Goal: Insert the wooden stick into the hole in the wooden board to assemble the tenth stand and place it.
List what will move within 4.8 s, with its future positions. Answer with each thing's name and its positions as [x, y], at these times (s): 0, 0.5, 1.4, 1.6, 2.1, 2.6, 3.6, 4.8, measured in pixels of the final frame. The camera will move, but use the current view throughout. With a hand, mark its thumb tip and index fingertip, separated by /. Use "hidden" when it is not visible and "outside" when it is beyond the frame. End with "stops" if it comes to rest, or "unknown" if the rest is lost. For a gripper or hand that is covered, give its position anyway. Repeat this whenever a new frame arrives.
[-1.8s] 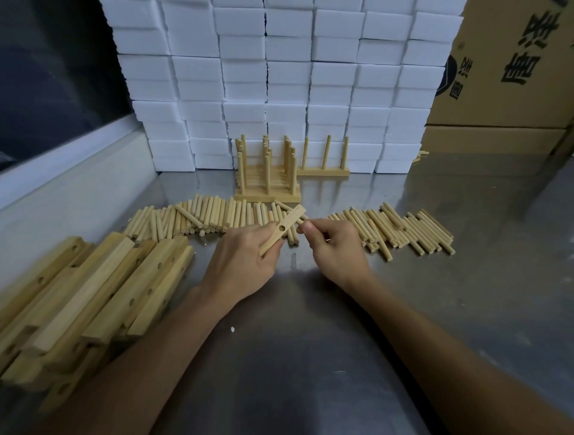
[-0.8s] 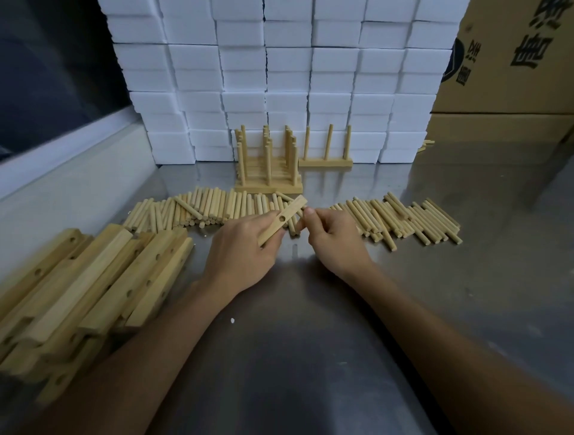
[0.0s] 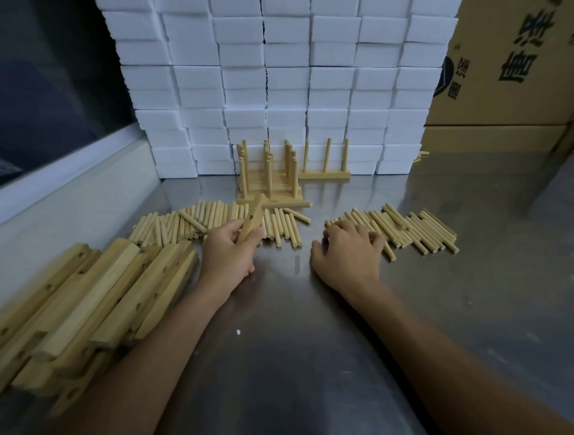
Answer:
wooden board with holes: [251, 222] [250, 222] [248, 222] [247, 220] [242, 214] [240, 216] [269, 227] [276, 225]
wooden stick: [287, 204] [286, 203] [284, 201] [278, 192] [264, 181] [268, 185] [303, 195] [318, 216]
wooden stick: hidden [313, 237] [317, 229] [321, 230] [320, 207] [317, 215] [292, 240] [291, 241]
left hand: [258, 225]/[263, 224] [259, 225]/[264, 226] [253, 234]/[265, 224] [252, 234]/[257, 221] [245, 219]/[250, 216] [241, 220]/[241, 214] [274, 238]/[285, 223] [274, 240]/[287, 219]
right hand: [317, 238]/[326, 243] [324, 244]/[320, 230] [300, 219]/[314, 234] [303, 220]/[312, 233] [317, 213]/[317, 215] [322, 225]/[313, 196] [288, 238]/[287, 231] [292, 233]/[285, 251]

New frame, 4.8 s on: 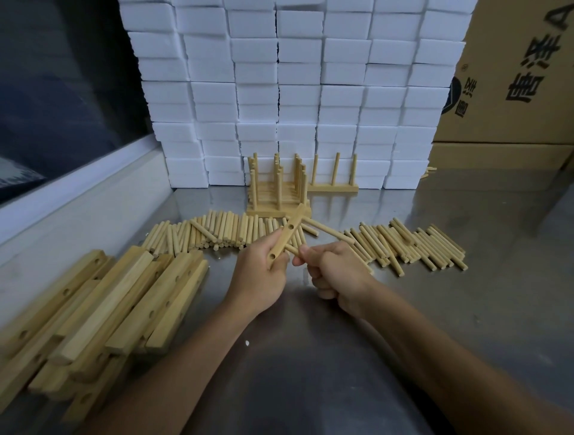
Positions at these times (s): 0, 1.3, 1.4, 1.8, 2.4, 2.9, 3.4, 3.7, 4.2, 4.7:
wooden board with holes: [286, 237] [249, 241] [246, 241] [237, 239] stops
wooden stick: [327, 230] [283, 204] [278, 201] [259, 198] [261, 196] [259, 196] [260, 197] [261, 197] [260, 193] [263, 198]
wooden stick: [300, 254] [281, 235] [277, 232] [265, 225] [265, 223] [264, 223] [264, 224] [265, 223] [260, 220] [264, 224]
wooden stick: [307, 228] [307, 228] [307, 228] [307, 228] [299, 220] [307, 227] [323, 231] [316, 236] [263, 258] [255, 263]
left hand: [284, 252]/[296, 232] [248, 227]/[260, 244] [245, 225]/[259, 239] [236, 223]/[252, 236] [235, 223]/[250, 233] [235, 223]/[251, 233] [234, 225]/[250, 233] [234, 223]/[251, 232] [233, 222]/[250, 227] [237, 221]/[249, 232]
right hand: [301, 245]/[294, 263] [344, 221]/[330, 246] [350, 223]/[345, 252] [326, 239]/[321, 229] [312, 228]/[307, 216] [316, 230]/[309, 233] [310, 224]/[324, 248] [303, 228]/[311, 247] [264, 258]/[259, 255] [255, 264]/[249, 258]

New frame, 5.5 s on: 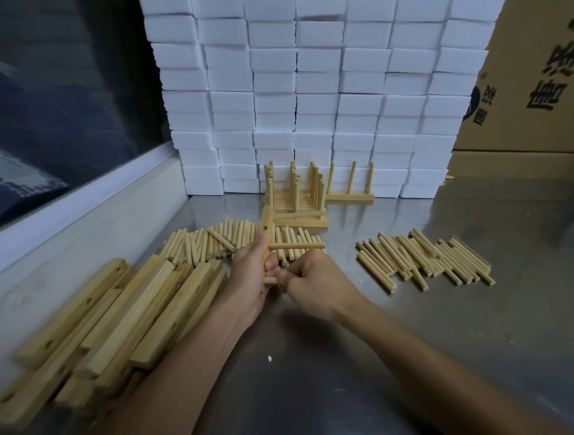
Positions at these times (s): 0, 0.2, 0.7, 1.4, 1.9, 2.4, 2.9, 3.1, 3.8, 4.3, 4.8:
wooden board with holes: [265, 244] [269, 245] [266, 246] [278, 246] [294, 235] [362, 207] [350, 206] [348, 202] stops
wooden stick: [298, 214] [301, 217] [296, 208] [261, 203] [278, 197] [353, 172] [330, 182] stops
wooden stick: [297, 246] [300, 248] [301, 238] [292, 216] [309, 207] [380, 183] [354, 186] [351, 183] stops
wooden stick: [277, 281] [279, 282] [288, 276] [324, 228] [342, 218] [406, 196] [377, 189] [374, 184] stops
left hand: [265, 233]/[273, 247] [269, 234]/[278, 248] [268, 231]/[278, 243] [281, 241]/[282, 236] [279, 243]/[279, 244] [266, 249]/[270, 252] [278, 240]/[271, 245] [282, 242]/[271, 246] [285, 241]/[272, 248] [272, 237]/[269, 241] [218, 286]/[206, 267]
right hand: [280, 271]/[291, 295] [279, 271]/[286, 292] [282, 266]/[291, 284] [308, 236]/[313, 255] [318, 240]/[321, 248] [381, 211]/[383, 218] [364, 205]/[372, 210] [364, 201]/[377, 196] [347, 201]/[348, 209] [338, 235]/[340, 240] [334, 235]/[336, 239]

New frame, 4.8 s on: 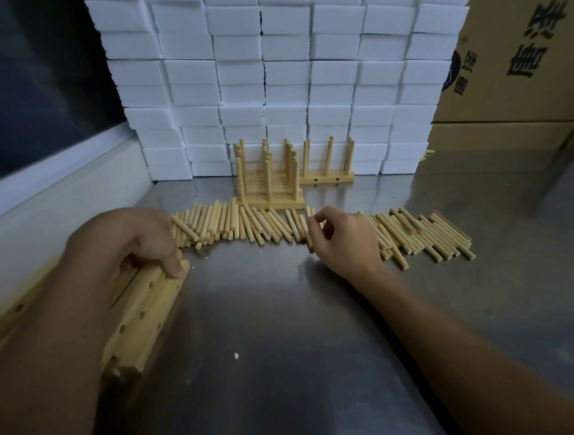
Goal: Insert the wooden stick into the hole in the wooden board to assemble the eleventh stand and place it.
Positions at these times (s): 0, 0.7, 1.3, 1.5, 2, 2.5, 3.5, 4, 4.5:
wooden board with holes: [135, 305] [171, 296] [189, 282] [219, 259] [305, 270] [281, 250] [279, 234] [272, 237] [265, 236]
wooden stick: hidden hidden hidden hidden hidden hidden hidden [301, 209] [297, 235]
left hand: [181, 279]/[168, 259] [228, 258]/[214, 244] [237, 238]/[219, 225] [266, 207]/[266, 210] [312, 220]/[324, 227] [273, 223]/[290, 225] [275, 216]/[284, 216] [275, 215]/[283, 222] [278, 219]/[282, 228]
right hand: [308, 216]/[311, 220] [308, 218]/[309, 223] [306, 218]/[308, 223] [306, 219]/[308, 224] [314, 228]/[316, 232] [307, 224]/[312, 216] [311, 238]/[319, 244] [328, 218]/[326, 213] [293, 238]/[296, 234]

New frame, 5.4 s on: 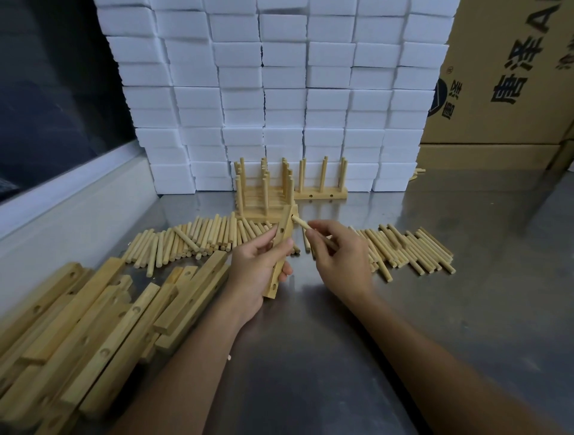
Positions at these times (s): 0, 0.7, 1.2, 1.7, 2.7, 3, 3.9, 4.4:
wooden board with holes: [281, 250] [280, 241] [283, 243] [279, 247] [259, 259] [246, 253] [252, 253] [252, 253]
wooden stick: [314, 232] [307, 234] [307, 238] [307, 242] [281, 212] [247, 201] [252, 200] [252, 199]
wooden stick: hidden hidden hidden hidden hidden hidden [297, 230] [313, 210]
left hand: [292, 241]/[284, 223] [281, 251]/[281, 225] [282, 254]/[285, 227] [283, 251]/[290, 237] [266, 242]/[273, 246] [248, 235]/[261, 236] [253, 234]/[268, 233] [252, 234]/[266, 232]
right hand: [309, 230]/[309, 223] [316, 238]/[311, 237] [314, 238]/[307, 243] [300, 240]/[303, 238] [300, 238]/[299, 231] [281, 256]/[286, 240] [309, 242]/[308, 238] [311, 227]/[313, 224]

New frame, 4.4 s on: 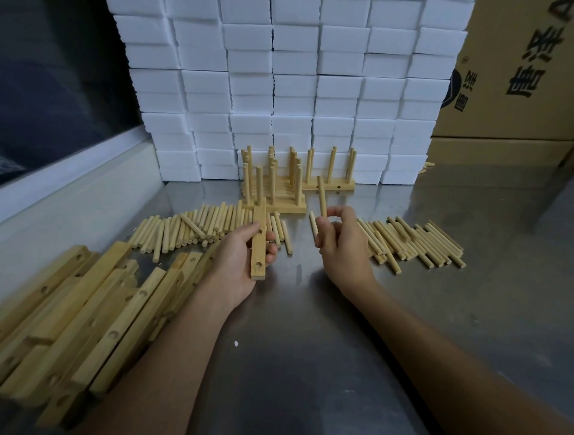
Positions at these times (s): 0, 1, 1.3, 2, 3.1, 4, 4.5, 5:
wooden stick: [260, 187] [261, 187] [261, 186] [261, 185] [275, 193] [279, 196] [286, 197] [289, 202]
wooden stick: [323, 199] [317, 216] [327, 231] [330, 220] [300, 226] [280, 218] [283, 217] [277, 229]
left hand: [260, 222]/[274, 221] [261, 223]/[273, 222] [260, 222]/[272, 222] [258, 220]/[272, 221] [264, 225]/[286, 228] [261, 230]/[281, 229] [265, 226]/[281, 231] [262, 229]/[274, 235]
right hand: [320, 216]/[322, 213] [327, 214]/[332, 213] [343, 206]/[337, 204] [308, 236]/[323, 204] [293, 226]/[283, 230] [267, 214]/[274, 230] [269, 218]/[280, 232] [289, 225]/[290, 221]

